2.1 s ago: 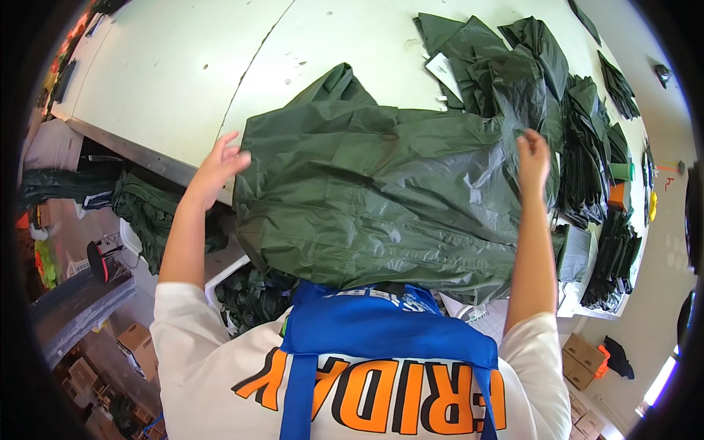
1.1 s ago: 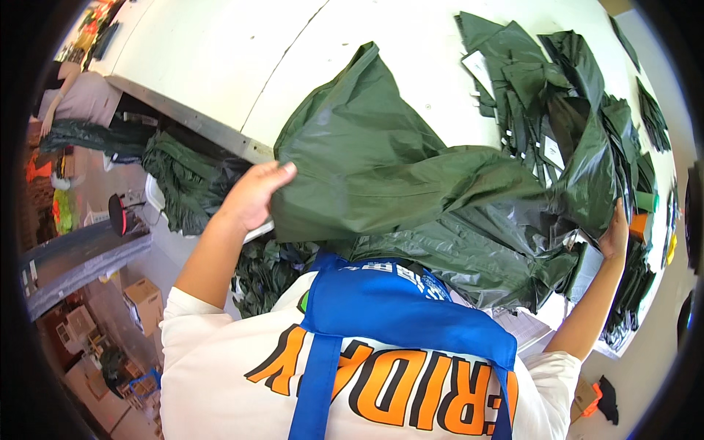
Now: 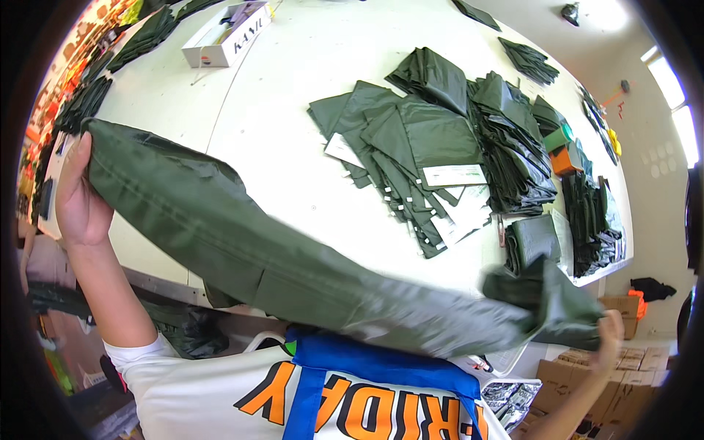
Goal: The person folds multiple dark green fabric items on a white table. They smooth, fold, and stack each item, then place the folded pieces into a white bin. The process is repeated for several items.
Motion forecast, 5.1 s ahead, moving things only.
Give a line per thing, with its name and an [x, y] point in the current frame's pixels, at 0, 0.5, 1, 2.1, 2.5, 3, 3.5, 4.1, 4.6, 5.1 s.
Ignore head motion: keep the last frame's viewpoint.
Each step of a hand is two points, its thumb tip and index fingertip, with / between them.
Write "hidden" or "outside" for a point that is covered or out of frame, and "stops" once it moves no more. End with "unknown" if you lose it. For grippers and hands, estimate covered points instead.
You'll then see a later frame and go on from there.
dark green rain jacket: [319, 280] [334, 178] [346, 118] [331, 214] [333, 219] [319, 222] [317, 234] [395, 212] [406, 213] [398, 215]
small thread snips: [502, 231] [502, 231] [502, 231] [502, 231] [502, 231] [502, 231] [502, 231] [501, 224] [488, 244] [472, 269]

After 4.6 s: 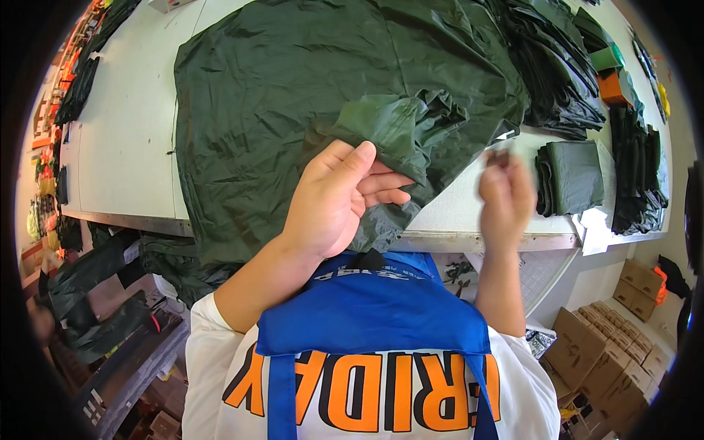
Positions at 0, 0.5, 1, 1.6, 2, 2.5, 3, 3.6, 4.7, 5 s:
dark green rain jacket: [336, 104] [324, 108] [315, 110] [307, 114] [306, 114] [310, 110] [311, 110] [312, 116] [289, 140] [290, 144]
small thread snips: [498, 161] [449, 202] [428, 197] [407, 194] [402, 188] [405, 187] [407, 180] [508, 186] stops
left hand: [359, 144]/[381, 156] [352, 150]/[375, 155] [330, 145]/[365, 141] [337, 154]/[369, 156] [342, 159]/[372, 162] [359, 182]/[381, 178] [367, 181]/[386, 182] [314, 211]/[377, 176] [198, 225]/[185, 195] [188, 207]/[191, 200]
right hand: [481, 169]/[485, 153] [405, 211]/[409, 200] [417, 213]/[440, 183] [401, 208]/[422, 184] [398, 200]/[417, 179] [399, 205]/[421, 175] [407, 191]/[424, 176] [437, 157]/[399, 144] [367, 246]/[360, 196] [373, 250]/[361, 200]

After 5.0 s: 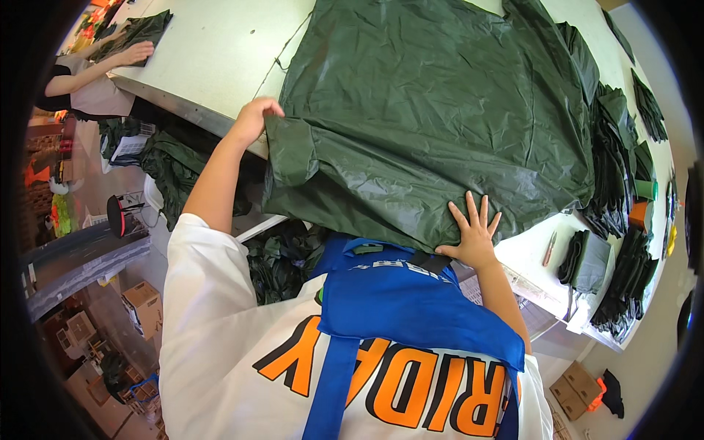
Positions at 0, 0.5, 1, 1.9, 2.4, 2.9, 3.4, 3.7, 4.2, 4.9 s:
dark green rain jacket: [435, 126] [429, 133] [430, 133] [463, 119] [452, 136] [441, 116] [456, 107] [460, 116] [439, 123] [454, 137]
left hand: [271, 117]/[280, 113] [278, 173]/[278, 172] [269, 193]/[264, 158] [279, 128]/[269, 128] [281, 101]/[272, 83] [301, 19]/[288, 14] [406, 17]/[408, 0] [514, 114]/[520, 95] [489, 125]/[496, 116] [502, 72]/[494, 67]
right hand: [439, 253]/[452, 206] [467, 198]/[485, 176] [492, 259]/[483, 247] [566, 208]/[565, 207] [538, 230]/[540, 233] [547, 147]/[560, 137] [572, 106]/[583, 103] [568, 51]/[565, 56] [472, 119]/[473, 89] [548, 206]/[551, 203]

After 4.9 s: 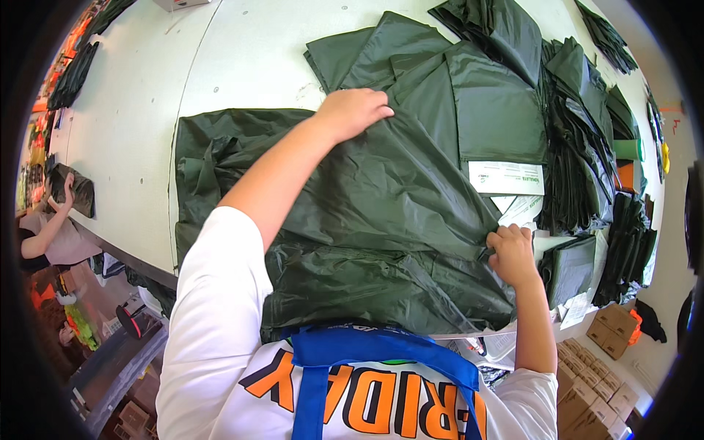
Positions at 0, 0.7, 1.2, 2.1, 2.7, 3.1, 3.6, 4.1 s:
dark green rain jacket: [357, 214] [312, 230] [307, 262] [343, 234] [314, 216] [318, 207] [312, 207] [313, 204]
left hand: [388, 111]/[376, 106] [243, 249]/[217, 224] [299, 278]/[296, 268] [200, 153]/[219, 157] [203, 143]/[204, 135] [178, 141]/[169, 139] [212, 117]/[208, 116] [212, 111]/[207, 120]
right hand: [493, 251]/[496, 249] [298, 251]/[304, 204] [347, 289]/[338, 237] [410, 182]/[431, 149] [406, 141]/[413, 141] [426, 129]/[440, 134] [422, 128]/[435, 134] [428, 125]/[438, 125]

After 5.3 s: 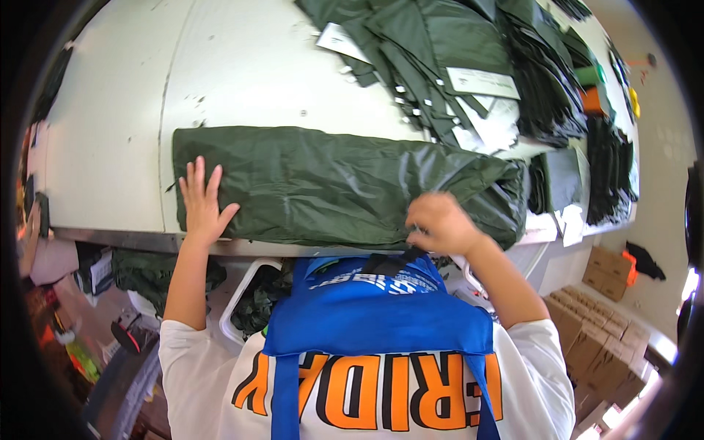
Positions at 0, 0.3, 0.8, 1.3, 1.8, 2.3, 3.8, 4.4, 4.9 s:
dark green rain jacket: [350, 187] [358, 189] [344, 177] [333, 181] [407, 176] [434, 187] [479, 206] [501, 185] [471, 170]
folded dark green garment: [556, 180] [556, 180] [556, 180] [556, 180] [556, 180] [556, 180] [388, 178] [400, 168] hidden
left hand: [237, 202]/[216, 166] [239, 200]/[218, 165] [243, 195]/[226, 163] [198, 190]/[196, 183] [424, 223]/[426, 187] [382, 200]/[391, 162] [391, 203]/[396, 163] [421, 210]/[456, 195] [449, 195]/[463, 171]
right hand: [425, 233]/[415, 222] [521, 166]/[517, 160] [360, 232]/[348, 197] [283, 167]/[299, 138] [446, 160]/[440, 146] [533, 179]/[543, 187] [450, 143]/[446, 123] [562, 202]/[556, 180] [449, 245]/[459, 199]

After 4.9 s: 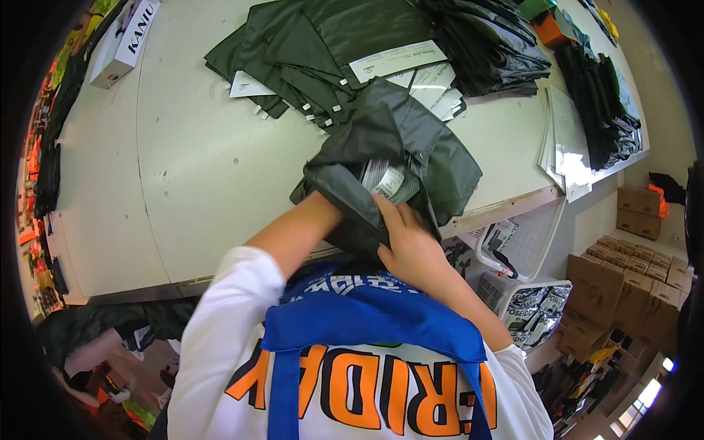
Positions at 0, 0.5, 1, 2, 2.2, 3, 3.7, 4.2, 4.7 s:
dark green rain jacket: [391, 159] [368, 173] [358, 174] [369, 169] [368, 173] [361, 172] stops
small thread snips: hidden [452, 172] [452, 172] [452, 172] [452, 172] [415, 172] [384, 173] [428, 167] [468, 163]
left hand: [389, 191]/[398, 161] [311, 221]/[296, 175] [325, 215]/[316, 211] [325, 228]/[332, 215] [340, 227]/[353, 214] [342, 214]/[342, 207] [345, 215]/[342, 217] [338, 217]/[339, 215] [357, 221]/[363, 208]
right hand: [385, 246]/[378, 197] [373, 250]/[363, 201] [372, 253]/[368, 210] [381, 260]/[356, 233] [378, 264]/[355, 237] [438, 168]/[434, 158] [385, 181]/[395, 170] [454, 152]/[468, 135] [392, 149]/[395, 146]

